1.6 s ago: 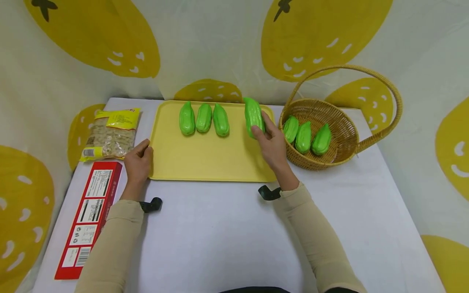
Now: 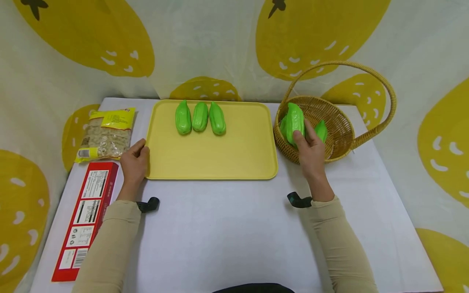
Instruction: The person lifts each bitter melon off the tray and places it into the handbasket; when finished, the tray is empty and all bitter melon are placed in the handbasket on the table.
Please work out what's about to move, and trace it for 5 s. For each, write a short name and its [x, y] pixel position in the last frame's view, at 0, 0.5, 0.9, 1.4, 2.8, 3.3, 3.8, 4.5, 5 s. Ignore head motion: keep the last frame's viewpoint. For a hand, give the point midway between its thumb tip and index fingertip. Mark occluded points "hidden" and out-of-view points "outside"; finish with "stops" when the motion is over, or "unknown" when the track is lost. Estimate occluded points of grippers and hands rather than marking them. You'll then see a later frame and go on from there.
green bitter melon: [295, 124] [307, 120] [309, 121] [313, 128] stops
right hand: [306, 124] [316, 121] [319, 120] [323, 121] [327, 125] [324, 119] [310, 115] [284, 116] [268, 114]

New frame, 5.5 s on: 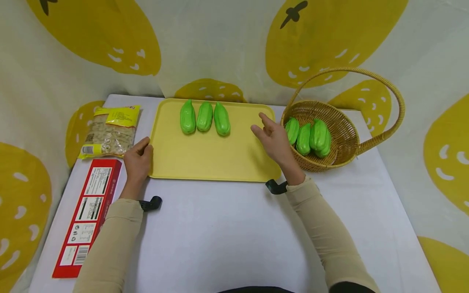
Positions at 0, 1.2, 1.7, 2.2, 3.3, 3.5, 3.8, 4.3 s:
right hand: [261, 119] [235, 117] [227, 114] [223, 113] [225, 112] [225, 112] [226, 113] [228, 115]

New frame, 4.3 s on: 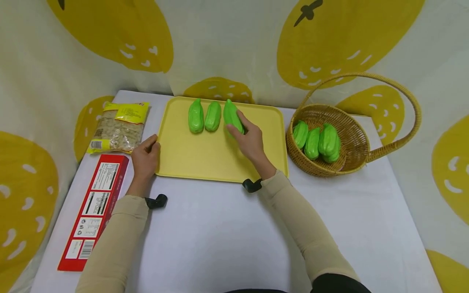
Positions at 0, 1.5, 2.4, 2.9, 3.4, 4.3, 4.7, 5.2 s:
green bitter melon: [233, 118] [280, 120] [326, 130] [341, 134] [348, 137] stops
right hand: [237, 116] [289, 120] [336, 128] [352, 132] [360, 134] [358, 133] stops

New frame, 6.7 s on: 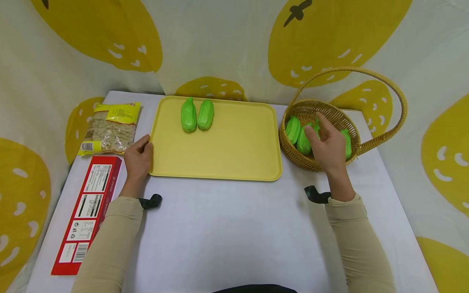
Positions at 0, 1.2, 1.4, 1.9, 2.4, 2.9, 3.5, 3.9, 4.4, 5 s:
right hand: [318, 118] [242, 113] [234, 111] [222, 112] [212, 112] [208, 111] [209, 112] [209, 112] [206, 113] [216, 121]

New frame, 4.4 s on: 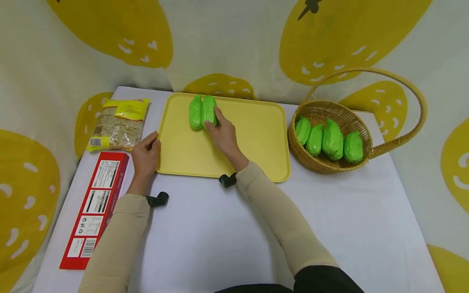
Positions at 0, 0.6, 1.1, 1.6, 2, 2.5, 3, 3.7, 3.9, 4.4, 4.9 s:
green bitter melon: [209, 112] [217, 115] [233, 117] [258, 117] [280, 119] [314, 122] [326, 125] [313, 131] stops
right hand: [214, 112] [225, 119] [240, 122] [267, 124] [290, 126] [325, 127] [338, 128] [323, 129] [324, 130] [324, 131] [325, 125]

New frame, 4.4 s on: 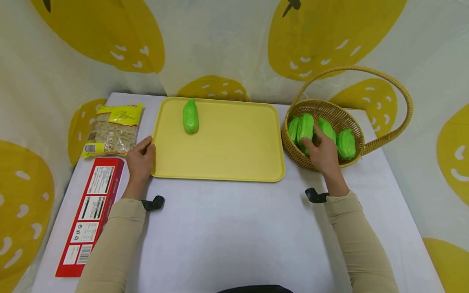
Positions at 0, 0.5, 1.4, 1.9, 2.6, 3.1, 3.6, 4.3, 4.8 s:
right hand: [316, 130] [316, 124] [277, 116] [246, 114] [217, 118] [204, 112] [197, 113] [196, 114] [193, 114]

